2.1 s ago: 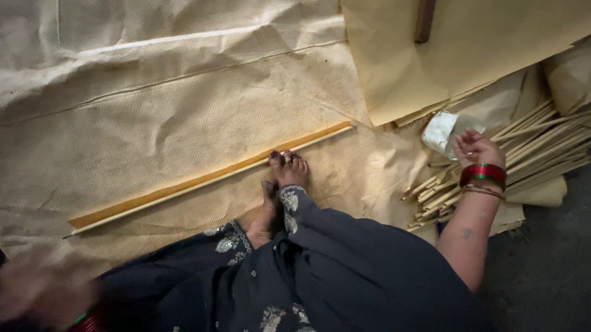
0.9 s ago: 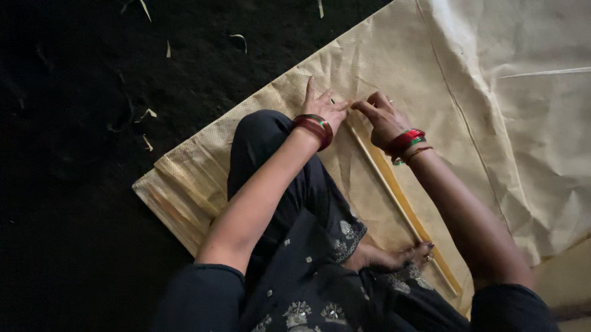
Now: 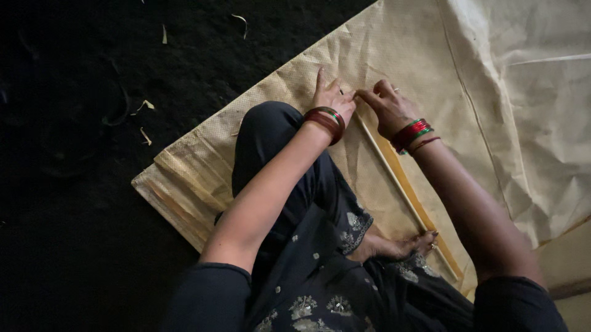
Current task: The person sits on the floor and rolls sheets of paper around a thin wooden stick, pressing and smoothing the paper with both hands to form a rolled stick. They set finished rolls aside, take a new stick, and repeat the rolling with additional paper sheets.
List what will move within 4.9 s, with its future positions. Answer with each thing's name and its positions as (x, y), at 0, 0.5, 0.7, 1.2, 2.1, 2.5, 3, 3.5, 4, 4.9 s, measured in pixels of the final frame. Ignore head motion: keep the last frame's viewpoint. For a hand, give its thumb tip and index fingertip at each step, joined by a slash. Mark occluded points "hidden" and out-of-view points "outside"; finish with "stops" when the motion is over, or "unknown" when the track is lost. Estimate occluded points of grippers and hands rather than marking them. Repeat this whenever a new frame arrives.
tan paper rolled around a thin stick: (391, 173) (390, 175) (391, 175) (387, 176) (340, 159) (329, 150) (334, 153) (379, 173) (387, 175) (367, 164)
left hand: (347, 107)/(351, 102) (349, 107)/(355, 96) (356, 115)/(359, 100) (356, 120)/(359, 103) (304, 101)/(321, 89) (280, 99)/(314, 80) (292, 108)/(323, 83) (348, 126)/(361, 113) (366, 137)/(370, 120) (367, 174)/(389, 171)
right hand: (386, 113)/(361, 96) (393, 131)/(370, 119) (403, 153)/(380, 138) (404, 169)/(387, 153) outside (441, 323)/(437, 320) outside (453, 227)/(430, 198) (426, 197)/(407, 178) (421, 214)/(408, 197)

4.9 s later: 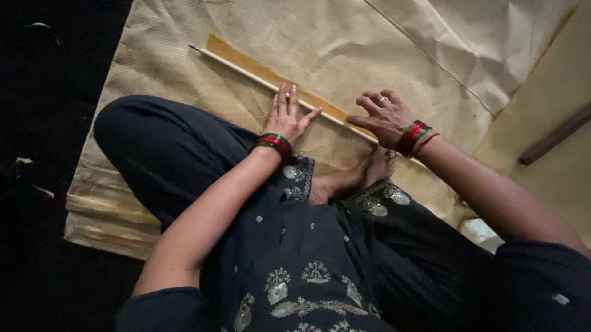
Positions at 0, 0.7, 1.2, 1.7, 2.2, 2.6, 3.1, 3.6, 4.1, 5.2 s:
tan paper rolled around a thin stick: (308, 107) (313, 115) (295, 112) (289, 112) (269, 109) (277, 114) (284, 116) (290, 116) (294, 119) (294, 120)
left hand: (304, 117)/(324, 103) (289, 116)/(318, 105) (276, 118)/(304, 108) (261, 116)/(291, 107) (242, 124)/(273, 108) (240, 120)/(273, 107) (243, 118)/(277, 108) (262, 121)/(293, 111) stops
right hand: (373, 129)/(353, 120) (401, 141)/(378, 138) (410, 154)/(388, 147) (422, 165)/(401, 153) (499, 248)/(509, 247) (439, 228)/(450, 224) (454, 241)/(464, 222) (390, 185)/(409, 168) (380, 185)/(405, 163) (393, 189)/(419, 171)

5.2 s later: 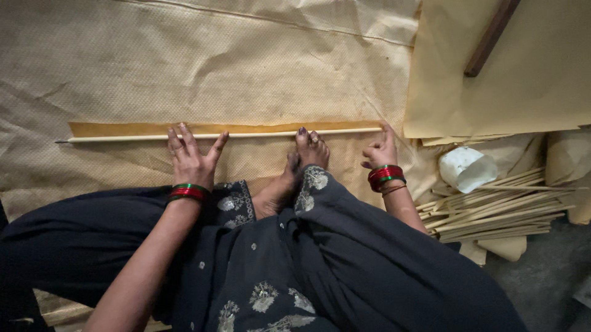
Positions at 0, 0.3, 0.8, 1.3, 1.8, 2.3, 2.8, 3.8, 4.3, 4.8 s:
tan paper rolled around a thin stick: (229, 136) (230, 135) (233, 132) (236, 131) (237, 127) (240, 126) (245, 125) (243, 132) (250, 119) (256, 75)
left hand: (202, 151)/(226, 129) (205, 149)/(228, 128) (209, 148)/(232, 126) (211, 145)/(233, 125) (215, 141)/(236, 120) (220, 140)/(239, 119) (225, 138)/(242, 117) (223, 152)/(222, 123) (212, 105)/(184, 71) (199, 43)/(169, 8)
right hand: (365, 151)/(383, 121) (354, 155)/(367, 122) (336, 144)/(316, 120) (366, 128)/(343, 120) (317, 120)/(289, 118) (280, 121)/(252, 118) (269, 120)/(241, 114) (318, 112)/(340, 84) (318, 85)/(345, 61) (291, 29)/(319, 2)

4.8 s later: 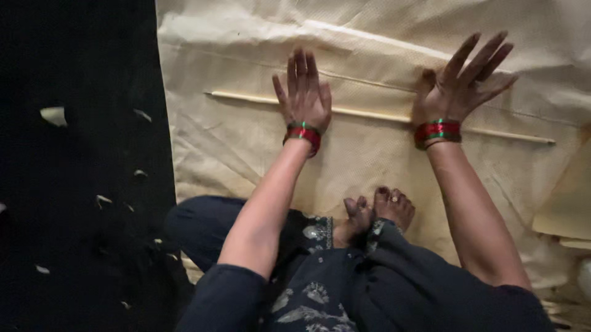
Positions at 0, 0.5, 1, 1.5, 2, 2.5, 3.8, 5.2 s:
tan paper rolled around a thin stick: (374, 115) (382, 66) (358, 124) (345, 157) (358, 111) (346, 177) (351, 144) (349, 131)
left hand: (327, 79)/(309, 48) (365, 53)/(353, 19) (339, 119)/(333, 116) (304, 135)/(284, 109) (292, 98)/(273, 75) (289, 170)/(268, 151) (280, 97)/(264, 70) (252, 81)/(212, 59)
right hand: (427, 72)/(473, 43) (417, 15)/outside (453, 163)/(497, 144) (422, 158)/(460, 134) (479, 96)/(551, 69) (425, 187)/(468, 173) (436, 142)/(478, 117) (444, 109)/(489, 77)

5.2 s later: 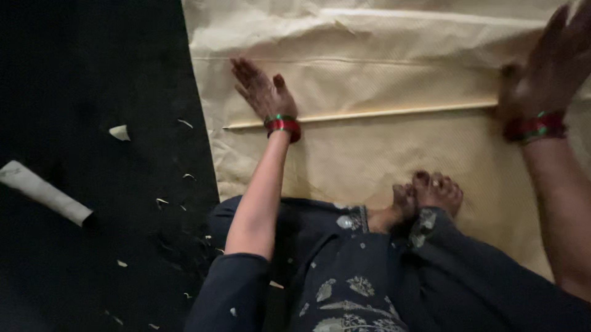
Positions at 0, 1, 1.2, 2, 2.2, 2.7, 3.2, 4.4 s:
tan paper rolled around a thin stick: (383, 113) (385, 99) (382, 117) (385, 92) (387, 90) (386, 147) (381, 108) (404, 118)
left hand: (279, 76)/(241, 60) (255, 51)/(225, 25) (263, 88)/(239, 67) (334, 31)/outside (343, 46)/(318, 8) (320, 147)/(306, 130) (303, 92)/(278, 67) (356, 85)/(327, 53)
right hand: (496, 75)/(552, 27) (514, 62)/(564, 21) (482, 109)/(567, 68) (513, 70)/(571, 33) (506, 63)/(563, 25) (425, 153)/(461, 114) (413, 57)/(444, 12) (456, 81)/(497, 41)

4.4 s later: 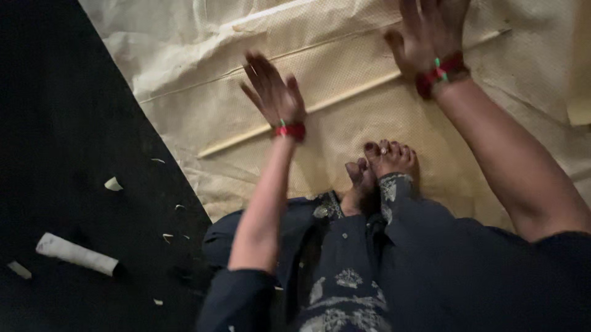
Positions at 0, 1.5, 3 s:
tan paper rolled around a thin stick: (349, 94) (348, 117) (335, 88)
left hand: (295, 79)/(259, 58) (284, 131)/(255, 119) (251, 99)/(219, 93)
right hand: (382, 44)/outside (428, 102)/(459, 58) (333, 46)/outside

